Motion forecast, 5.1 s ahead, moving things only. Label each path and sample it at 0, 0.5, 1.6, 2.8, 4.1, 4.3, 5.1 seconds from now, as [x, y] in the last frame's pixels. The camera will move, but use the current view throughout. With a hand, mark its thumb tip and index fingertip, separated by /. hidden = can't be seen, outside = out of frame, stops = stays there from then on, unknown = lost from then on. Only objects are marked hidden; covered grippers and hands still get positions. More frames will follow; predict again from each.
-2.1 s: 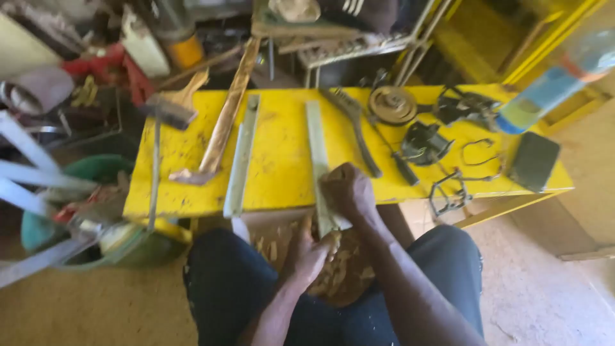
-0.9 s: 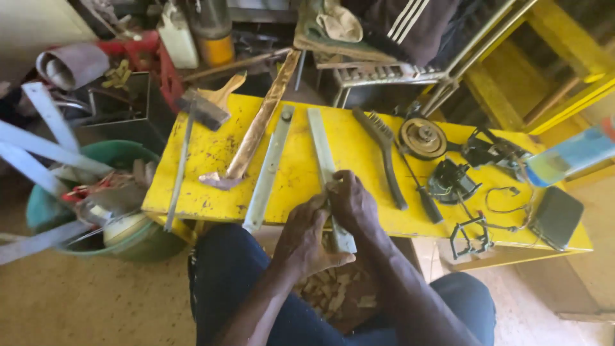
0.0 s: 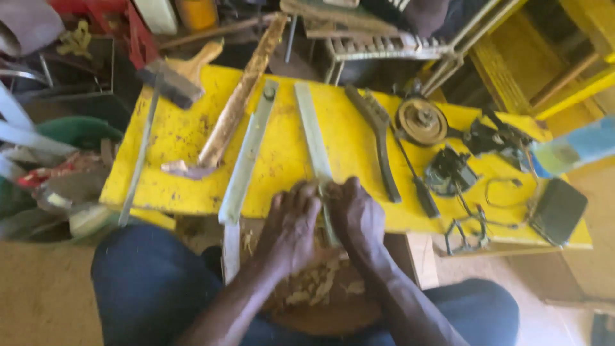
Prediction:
brown sandpaper piece: [326, 192] hidden hidden hidden hidden hidden [319, 137]
left hand: [316, 236]/[318, 211] [348, 245]/[324, 196] [332, 239]/[327, 205] [340, 242]/[330, 210] [338, 223]/[332, 201] [338, 243]/[334, 206] [338, 233]/[332, 204]
right hand: [329, 184]/[344, 196] [321, 133]/[333, 146] [306, 76]/[313, 78] [302, 72]/[312, 57] [327, 155]/[344, 168] [321, 126]/[330, 134] [320, 131]/[330, 136]

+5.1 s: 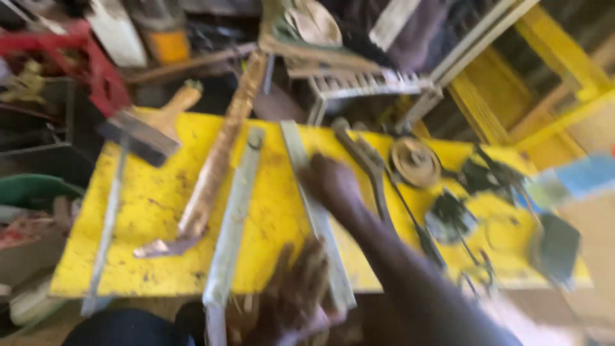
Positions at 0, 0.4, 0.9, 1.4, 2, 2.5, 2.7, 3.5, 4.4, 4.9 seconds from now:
brown sandpaper piece: [304, 179] [294, 159] [290, 131] [390, 275] [351, 288] [349, 303] [345, 307] [348, 307] [335, 259] [331, 254]
left hand: [338, 294]/[328, 262] [333, 291]/[324, 261] [333, 288]/[327, 255] [348, 293]/[327, 250] [304, 174]/[304, 153] [311, 160]/[305, 144] [308, 164]/[303, 134] [312, 170]/[306, 137] [324, 157]/[308, 129] [309, 155]/[300, 134]
right hand: [305, 173]/[316, 177] [296, 150]/[304, 157] [296, 128]/[297, 126] [381, 254]/[389, 261] [350, 260]/[357, 248] [330, 273]/[353, 282] [335, 275]/[353, 280] [339, 270]/[352, 271] [329, 239]/[346, 249] [322, 236]/[333, 241]

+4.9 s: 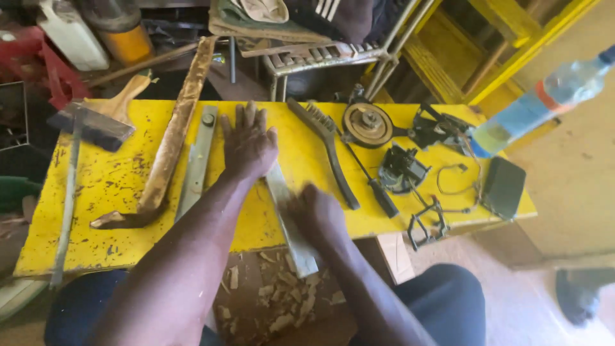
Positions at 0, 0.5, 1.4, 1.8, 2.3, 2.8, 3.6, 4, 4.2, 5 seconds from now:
plain grey metal angle bar: [279, 190] [284, 188] [286, 189] [285, 186] [289, 180] [287, 184] [290, 172] [294, 178] [291, 177] [289, 176]
brown sandpaper piece: [296, 216] [299, 214] [320, 289] [304, 268] [306, 235] [316, 270] [338, 276] [331, 256] [327, 252] [349, 284]
left hand: [270, 129]/[262, 112] [280, 131]/[270, 110] [280, 130]/[268, 107] [279, 133]/[271, 110] [273, 125]/[266, 101] [269, 129]/[262, 101] [277, 121]/[269, 98] [279, 124]/[268, 97] [276, 123]/[270, 98] [276, 117]/[277, 104]
right hand: [284, 200]/[298, 206] [292, 198]/[309, 209] [307, 256]/[322, 262] [299, 261]/[312, 259] [302, 220]/[316, 230] [312, 260]/[330, 264] [331, 251]/[345, 262] [316, 224]/[337, 239] [314, 218]/[332, 233] [342, 243]/[354, 245]

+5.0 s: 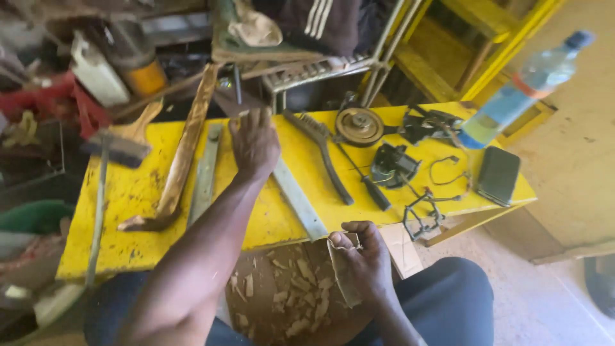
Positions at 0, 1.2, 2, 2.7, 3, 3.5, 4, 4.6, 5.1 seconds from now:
plain grey metal angle bar: [284, 179] [283, 174] [283, 174] [283, 174] [283, 174] [283, 174] [283, 172] [285, 184] [293, 190]
brown sandpaper piece: [343, 270] [360, 257] [369, 262] [353, 257] [352, 264] [364, 268] [320, 255] [327, 294] [324, 297]
left hand: [267, 126]/[266, 114] [168, 180]/[112, 158] [278, 200]/[243, 160] [227, 174]/[181, 147] [203, 172]/[208, 152] [166, 173]/[183, 145] [248, 187]/[250, 175] [291, 216]/[292, 210] [296, 223]/[298, 228]
right hand: [334, 232]/[345, 233] [361, 222]/[405, 192] [372, 227]/[416, 201] [379, 208]/[381, 224] [352, 226]/[350, 230] [367, 224]/[360, 226] [311, 233]/[330, 220] [308, 266]/[300, 262] [301, 258]/[304, 271]

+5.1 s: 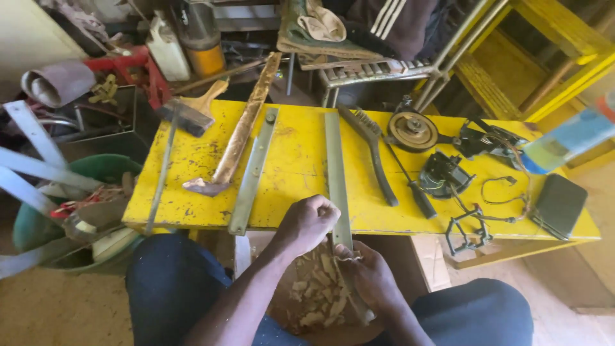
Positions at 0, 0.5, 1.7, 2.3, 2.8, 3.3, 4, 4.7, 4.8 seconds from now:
plain grey metal angle bar: [336, 181] [332, 181] [304, 166] [305, 163] [306, 161] [316, 149] [321, 156] [322, 148] [317, 144]
brown sandpaper piece: [354, 286] [343, 287] [347, 199] stops
left hand: [336, 211]/[336, 217] [329, 210]/[320, 198] [292, 188]/[303, 181] [293, 195]/[301, 178] [292, 190]/[301, 180] [298, 184]/[306, 169] [305, 184]/[306, 174] [308, 175]/[314, 173] [302, 173]/[311, 169]

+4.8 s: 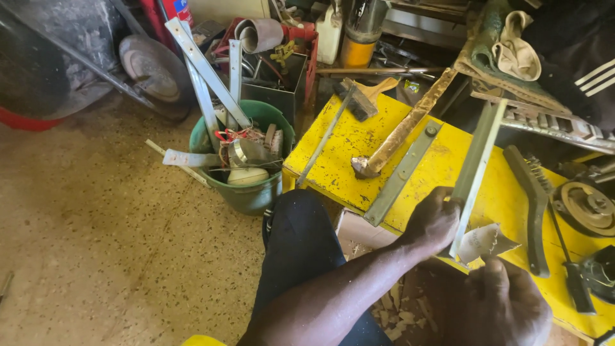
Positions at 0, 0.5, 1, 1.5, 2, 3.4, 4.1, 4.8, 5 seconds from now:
plain grey metal angle bar: [476, 177] [463, 180] [452, 185] [470, 199] [465, 186] [452, 162] [453, 163] [461, 162] [455, 176]
dark-handled wire brush: [536, 204] [536, 204] [536, 204] [542, 203] [552, 217] [511, 202] [532, 220] [604, 230] [491, 214]
left hand: [458, 198]/[459, 198] [447, 213]/[448, 206] [440, 198]/[444, 203] [462, 203]/[460, 218] [450, 198]/[462, 198] [443, 187]/[455, 183] [445, 180]/[454, 180] [446, 188]/[462, 179] [452, 187]/[462, 187]
right hand: [494, 261]/[476, 265] [444, 245]/[435, 243] [530, 267]/[524, 270] [535, 239]/[536, 244] [527, 266]/[576, 257] [474, 270]/[487, 242] [496, 263]/[503, 260] [547, 263]/[532, 266] [471, 276]/[484, 244]

